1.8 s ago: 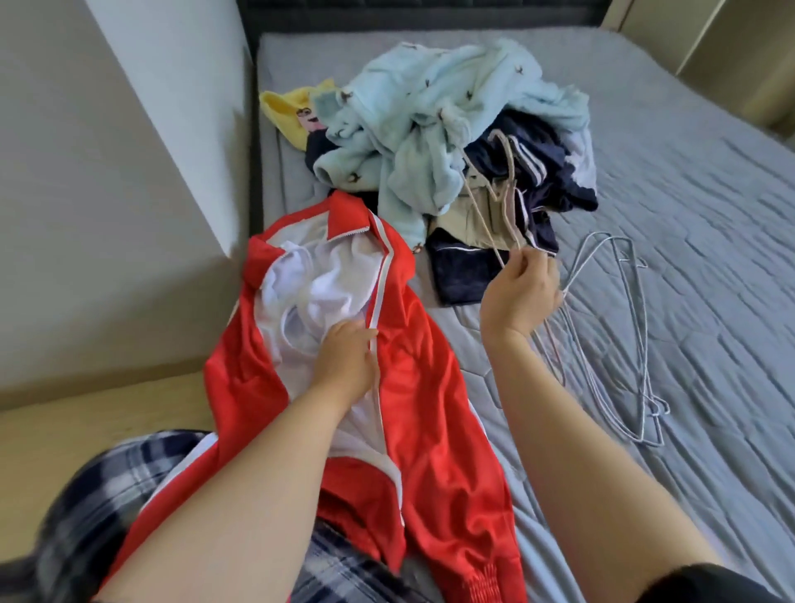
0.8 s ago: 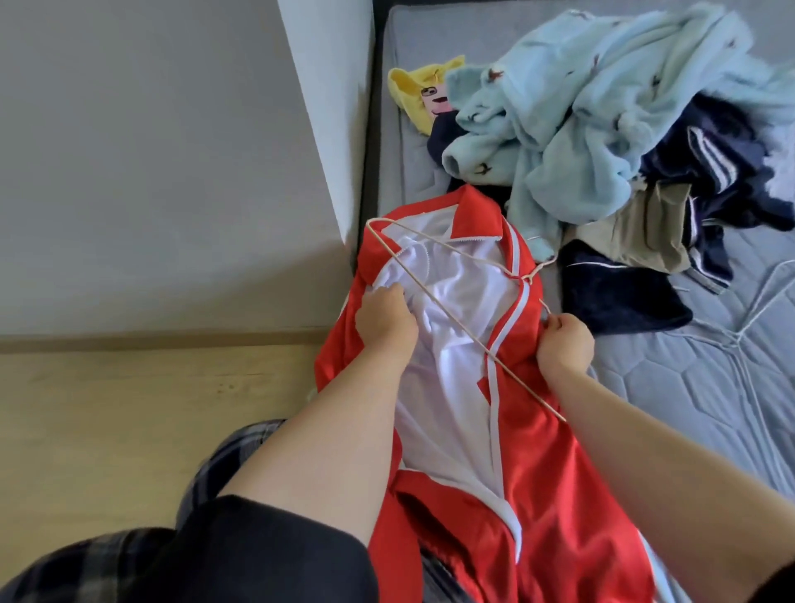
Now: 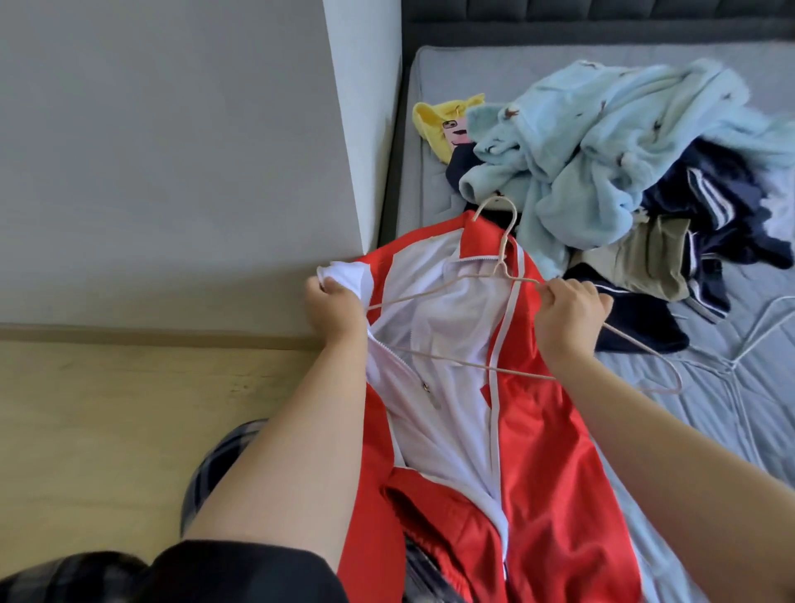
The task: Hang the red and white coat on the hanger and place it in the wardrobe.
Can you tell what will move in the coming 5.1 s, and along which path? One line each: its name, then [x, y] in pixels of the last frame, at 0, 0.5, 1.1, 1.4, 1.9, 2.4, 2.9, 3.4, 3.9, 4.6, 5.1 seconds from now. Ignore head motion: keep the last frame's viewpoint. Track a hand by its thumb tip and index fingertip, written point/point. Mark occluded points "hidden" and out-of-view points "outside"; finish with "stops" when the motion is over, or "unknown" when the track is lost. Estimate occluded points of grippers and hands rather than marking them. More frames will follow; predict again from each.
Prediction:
red and white jacket: [457, 398] [439, 407] [423, 385] [423, 393] [448, 423] [455, 421] [457, 416] [450, 420] [444, 412] [451, 415] [454, 414]
pale pink wire hanger: [499, 317] [457, 291] [456, 239] [441, 242] [385, 278] [374, 292] [372, 303] [378, 313] [349, 298] [325, 281] [341, 293]
left hand: [318, 281]/[321, 280] [454, 334]/[455, 351] [225, 292]/[213, 274] [246, 237]/[223, 164] [365, 286]/[368, 292] [342, 299]/[349, 300] [345, 310]/[361, 298] [351, 317]/[364, 315] [320, 312]/[334, 315] [295, 297]/[305, 285] [315, 306]/[330, 301]
right hand: [551, 286]/[551, 301] [486, 285]/[483, 305] [489, 229]/[484, 253] [474, 233]/[471, 265] [497, 246]/[499, 223] [499, 302]/[516, 300] [577, 258]/[565, 261] [478, 218]/[456, 217] [605, 228]/[601, 217] [411, 352]/[420, 331] [559, 294]/[571, 304]

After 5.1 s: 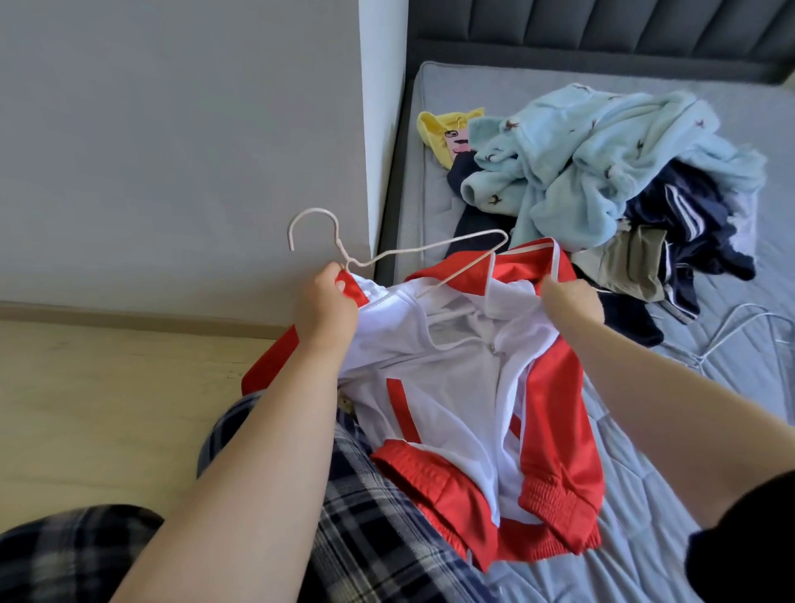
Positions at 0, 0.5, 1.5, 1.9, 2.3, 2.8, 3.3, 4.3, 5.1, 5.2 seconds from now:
red and white jacket: [453, 392] [451, 391] [380, 326] outside outside outside outside outside hidden hidden
pale pink wire hanger: [355, 274] [353, 278] [278, 149] hidden hidden outside outside outside hidden hidden
left hand: [331, 284]/[345, 281] [331, 290]/[348, 285] [231, 149]/[249, 154] unknown
right hand: [551, 288]/[561, 298] [542, 261]/[547, 265] [364, 127]/[352, 134] unknown

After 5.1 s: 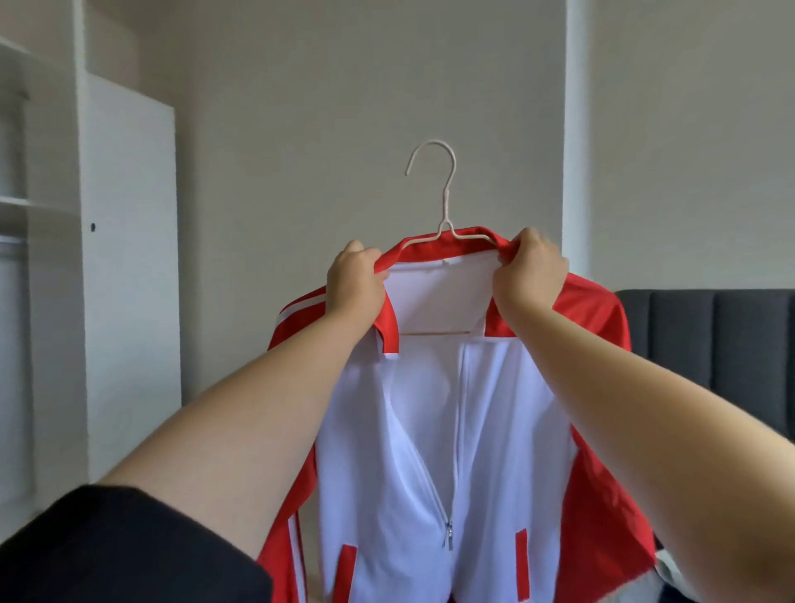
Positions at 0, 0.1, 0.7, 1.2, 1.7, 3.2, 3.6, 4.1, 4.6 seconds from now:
red and white jacket: [450, 435] [478, 421] outside outside outside outside outside outside outside
pale pink wire hanger: [445, 251] [469, 228] [626, 408] [689, 552] [675, 592] stops
left hand: [373, 273]/[367, 280] [400, 254]/[392, 262] [563, 418]/[546, 418] [632, 547]/[617, 552] outside outside outside outside outside
right hand: [520, 265]/[512, 253] [552, 240]/[546, 223] [717, 421]/[705, 407] [742, 573]/[761, 579] outside outside outside outside outside

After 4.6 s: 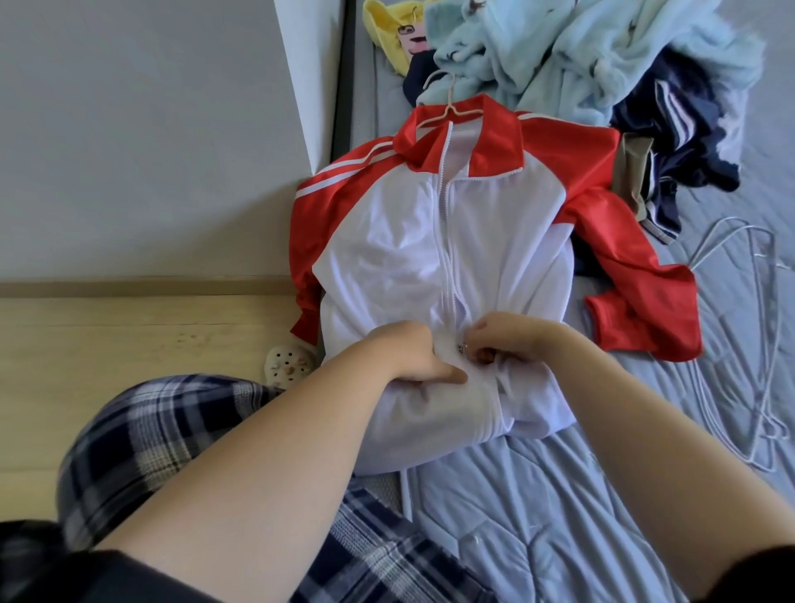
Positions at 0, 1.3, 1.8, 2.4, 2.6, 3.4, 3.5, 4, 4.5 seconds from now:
red and white jacket: [453, 280] [453, 281] [450, 286] [450, 295] [452, 298] [462, 272] [462, 276] [287, 205] hidden
pale pink wire hanger: [450, 119] [450, 119] [450, 119] [450, 119] [450, 119] [403, 88] [390, 78] outside hidden
left hand: [472, 374]/[424, 374] [436, 266]/[430, 275] [433, 223]/[418, 242] [415, 256]/[405, 271] [417, 256]/[407, 275] [416, 191]/[391, 123] [408, 168]/[374, 96] outside unknown
right hand: [466, 353]/[478, 359] [462, 227]/[465, 231] [447, 175]/[446, 173] [462, 124]/[440, 139] [502, 147]/[504, 136] [466, 72]/[468, 89] [461, 53]/[460, 74] outside unknown

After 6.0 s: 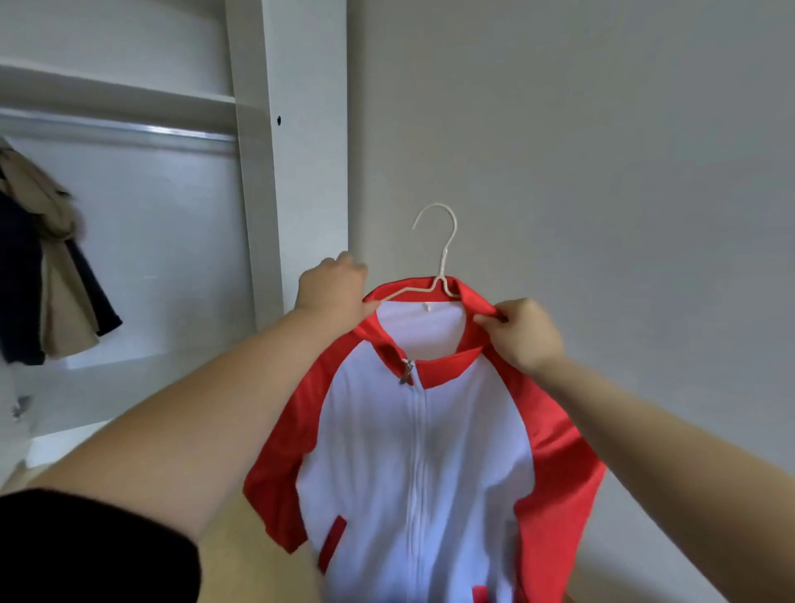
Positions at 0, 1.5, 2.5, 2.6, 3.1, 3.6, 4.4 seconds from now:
red and white jacket: [422, 448] [412, 447] [452, 510] [448, 512] [413, 472] [367, 367] [181, 315]
pale pink wire hanger: [437, 293] [463, 295] [460, 341] [456, 345] [400, 349] [336, 222] [187, 98]
left hand: [382, 297]/[356, 282] [420, 291]/[410, 299] [407, 373]/[401, 386] [409, 375]/[402, 386] [376, 398]/[370, 383] [318, 289]/[319, 285] [152, 151]/[138, 155]
right hand: [477, 316]/[502, 338] [503, 344]/[518, 357] [492, 376]/[513, 394] [486, 379]/[504, 397] [419, 376]/[428, 386] [356, 248]/[349, 242] [173, 155]/[168, 153]

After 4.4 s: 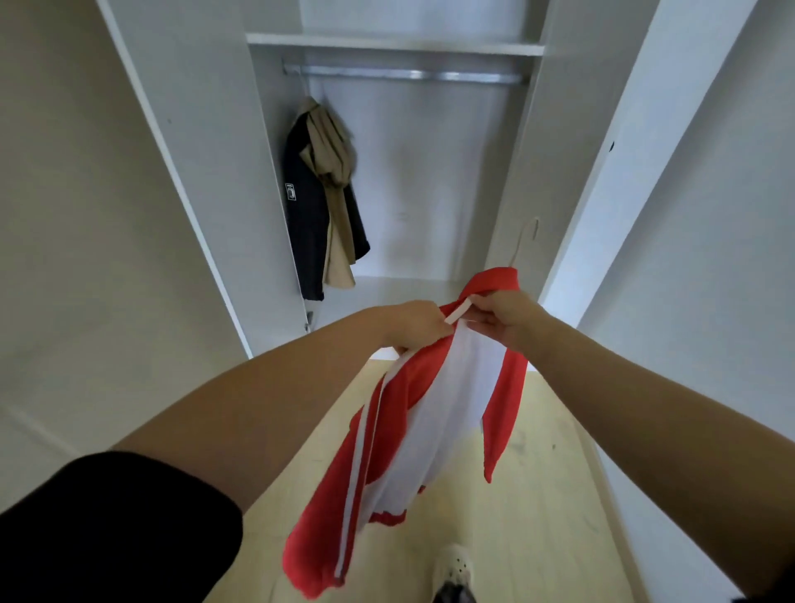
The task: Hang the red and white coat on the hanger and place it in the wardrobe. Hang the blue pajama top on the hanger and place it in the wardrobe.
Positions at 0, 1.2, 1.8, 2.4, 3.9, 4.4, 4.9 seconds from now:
red and white jacket: [429, 404] [365, 198] [349, 195] [356, 201] [356, 201] hidden hidden
pale pink wire hanger: [512, 265] [367, 73] [347, 83] [350, 79] hidden hidden hidden
left hand: [450, 323]/[436, 344] [348, 110]/[352, 121] [338, 121]/[339, 129] [381, 127]/[376, 107] [640, 406]/[635, 344] outside outside
right hand: [469, 305]/[463, 303] [383, 100]/[378, 110] [385, 108]/[381, 113] [402, 131]/[412, 125] [684, 421]/[723, 399] outside outside

